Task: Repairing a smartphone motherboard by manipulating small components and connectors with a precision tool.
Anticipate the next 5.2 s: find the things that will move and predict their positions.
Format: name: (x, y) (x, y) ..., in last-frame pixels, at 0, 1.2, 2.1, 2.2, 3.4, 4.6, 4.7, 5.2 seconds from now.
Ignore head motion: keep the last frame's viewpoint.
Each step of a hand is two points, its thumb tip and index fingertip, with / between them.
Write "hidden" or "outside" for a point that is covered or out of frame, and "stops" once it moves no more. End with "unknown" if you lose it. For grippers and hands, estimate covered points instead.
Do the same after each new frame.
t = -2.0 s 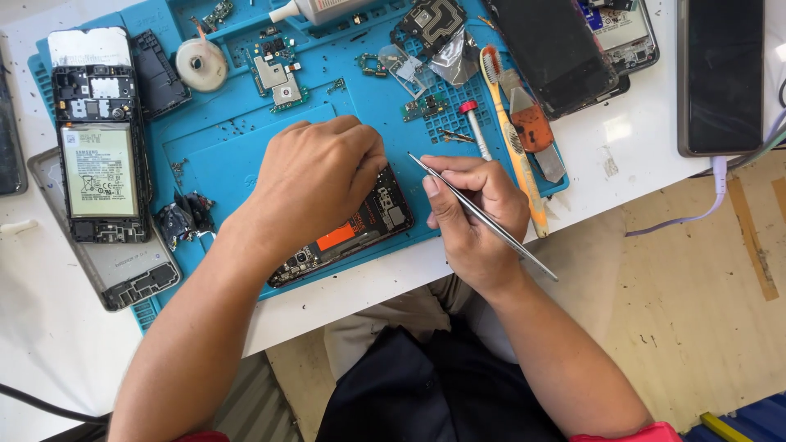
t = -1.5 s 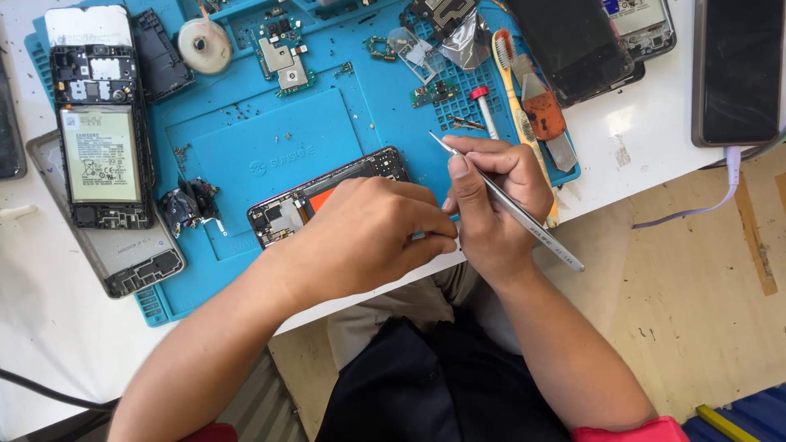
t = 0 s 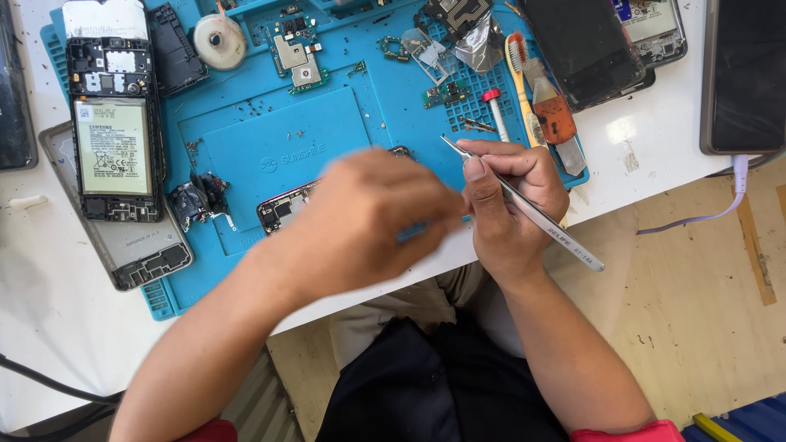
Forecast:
silver metal tweezers: (522, 204) (516, 212) (508, 212) (507, 213) (502, 274) (492, 268) (499, 261) (511, 248)
opened smartphone with orange battery: (338, 201) (371, 218) (344, 187) (340, 189) (335, 195) stops
left hand: (459, 214)/(456, 219) (384, 249)/(403, 210) (353, 215)/(392, 179) (355, 206)/(393, 175) (398, 273)/(403, 180) (398, 272)/(414, 184) (397, 273)/(413, 185) (395, 272)/(408, 186)
right hand: (477, 162)/(487, 171) (466, 173)/(480, 180) (454, 176)/(468, 184) (454, 177)/(468, 185) (448, 222)/(458, 240) (434, 221)/(450, 231) (441, 218)/(456, 230) (454, 213)/(468, 223)

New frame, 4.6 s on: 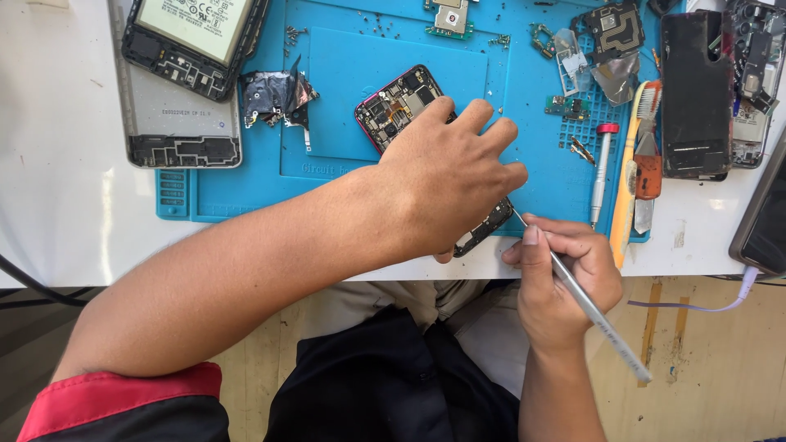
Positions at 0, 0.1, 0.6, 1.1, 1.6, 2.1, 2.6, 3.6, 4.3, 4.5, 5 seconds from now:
silver metal tweezers: (581, 296) (587, 291) (605, 283) (591, 286) (584, 284) (576, 283) (596, 282) (627, 290) stops
left hand: (444, 264)/(502, 183) (443, 264)/(501, 183) (442, 262)/(496, 182) (444, 263)/(495, 182) (443, 261)/(493, 181) (499, 186)/(490, 196) (500, 186)/(496, 202) (531, 174)/(518, 172) (519, 197)/(493, 198) (516, 185)/(495, 201) (538, 184)/(512, 185)
right hand: (534, 229)/(542, 244) (537, 228)/(545, 246) (556, 228)/(563, 243) (542, 226)/(550, 243) (531, 226)/(544, 239) (532, 229)/(542, 237) (544, 226)/(549, 232) (591, 237)/(585, 246) stops

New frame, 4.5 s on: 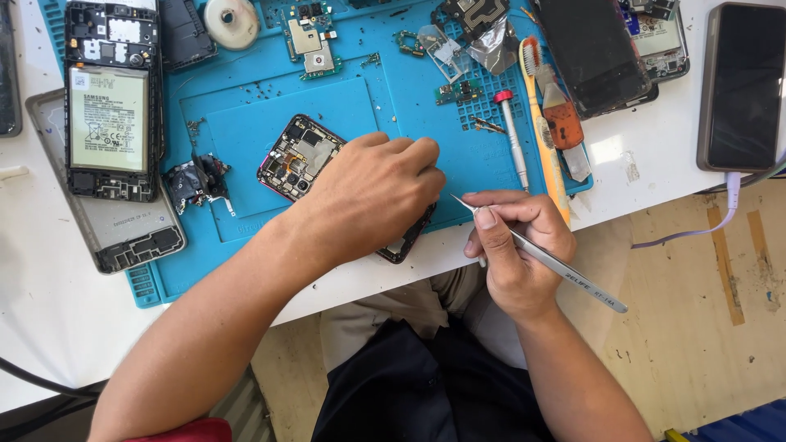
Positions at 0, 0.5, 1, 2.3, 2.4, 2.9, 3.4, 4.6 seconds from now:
silver metal tweezers: (539, 254) (539, 254) (542, 254) (516, 253) (498, 258) (476, 291) (500, 318) (496, 299)
opened smartphone with orange battery: (346, 189) (346, 189) (343, 188) (343, 191) (342, 192) (348, 194) (365, 201) (376, 194)
left hand: (424, 182)/(409, 203) (437, 175)/(418, 184) (437, 334)/(429, 318) (412, 265)/(306, 191) (408, 266)/(304, 193) (416, 277)/(326, 219) (414, 268)/(325, 202) (407, 221)/(337, 146)
right hand: (486, 211)/(492, 219) (485, 213)/(493, 221) (492, 214)/(503, 221) (473, 226)/(478, 211) (458, 229)/(458, 216) (436, 251)/(430, 230) (465, 294)/(468, 264) (472, 278)/(484, 283)

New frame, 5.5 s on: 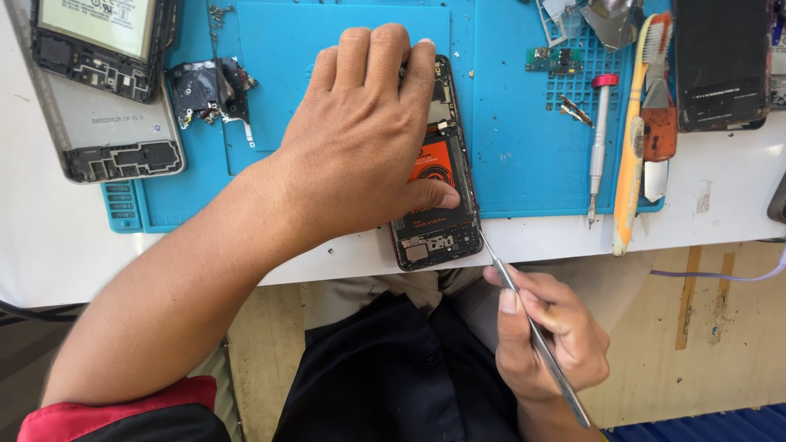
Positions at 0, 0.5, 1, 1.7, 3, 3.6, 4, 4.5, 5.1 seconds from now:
silver metal tweezers: (534, 328) (526, 324) (530, 332) (522, 302) (525, 283) (534, 292) stops
right hand: (511, 294)/(520, 309) (503, 288)/(514, 305) (506, 297)/(516, 308) (496, 268)/(508, 271) (502, 251)/(510, 260) (509, 262)/(518, 269) (511, 263)/(521, 268) (511, 262)/(522, 274) (503, 259)/(516, 265)

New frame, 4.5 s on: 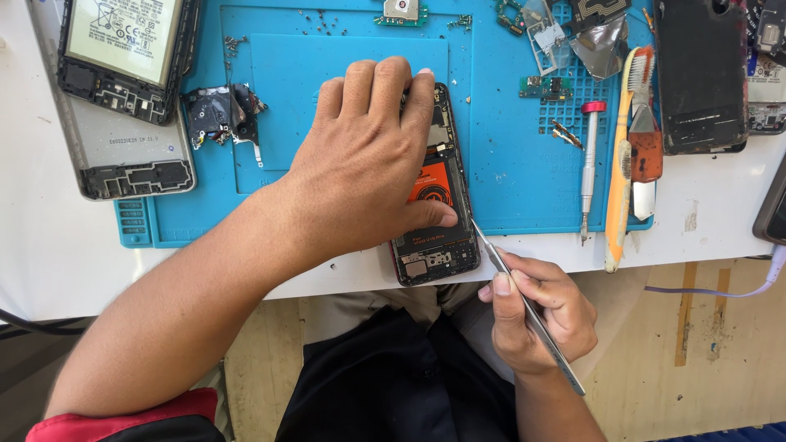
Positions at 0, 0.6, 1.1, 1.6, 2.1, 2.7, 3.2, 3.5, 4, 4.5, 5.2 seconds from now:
silver metal tweezers: (528, 307) (523, 304) (530, 308) (526, 306) (526, 297) (529, 304) (518, 291) (531, 302) (528, 302) (527, 303) (529, 295)
right hand: (506, 277)/(517, 288) (498, 274)/(511, 280) (508, 278)/(522, 283) (503, 276)/(512, 283) (503, 271)/(514, 272) (505, 273)/(515, 278) (492, 260)/(502, 262) (509, 275)/(518, 277) (504, 272)/(515, 275) (500, 270)/(512, 277) (508, 265)/(517, 267)

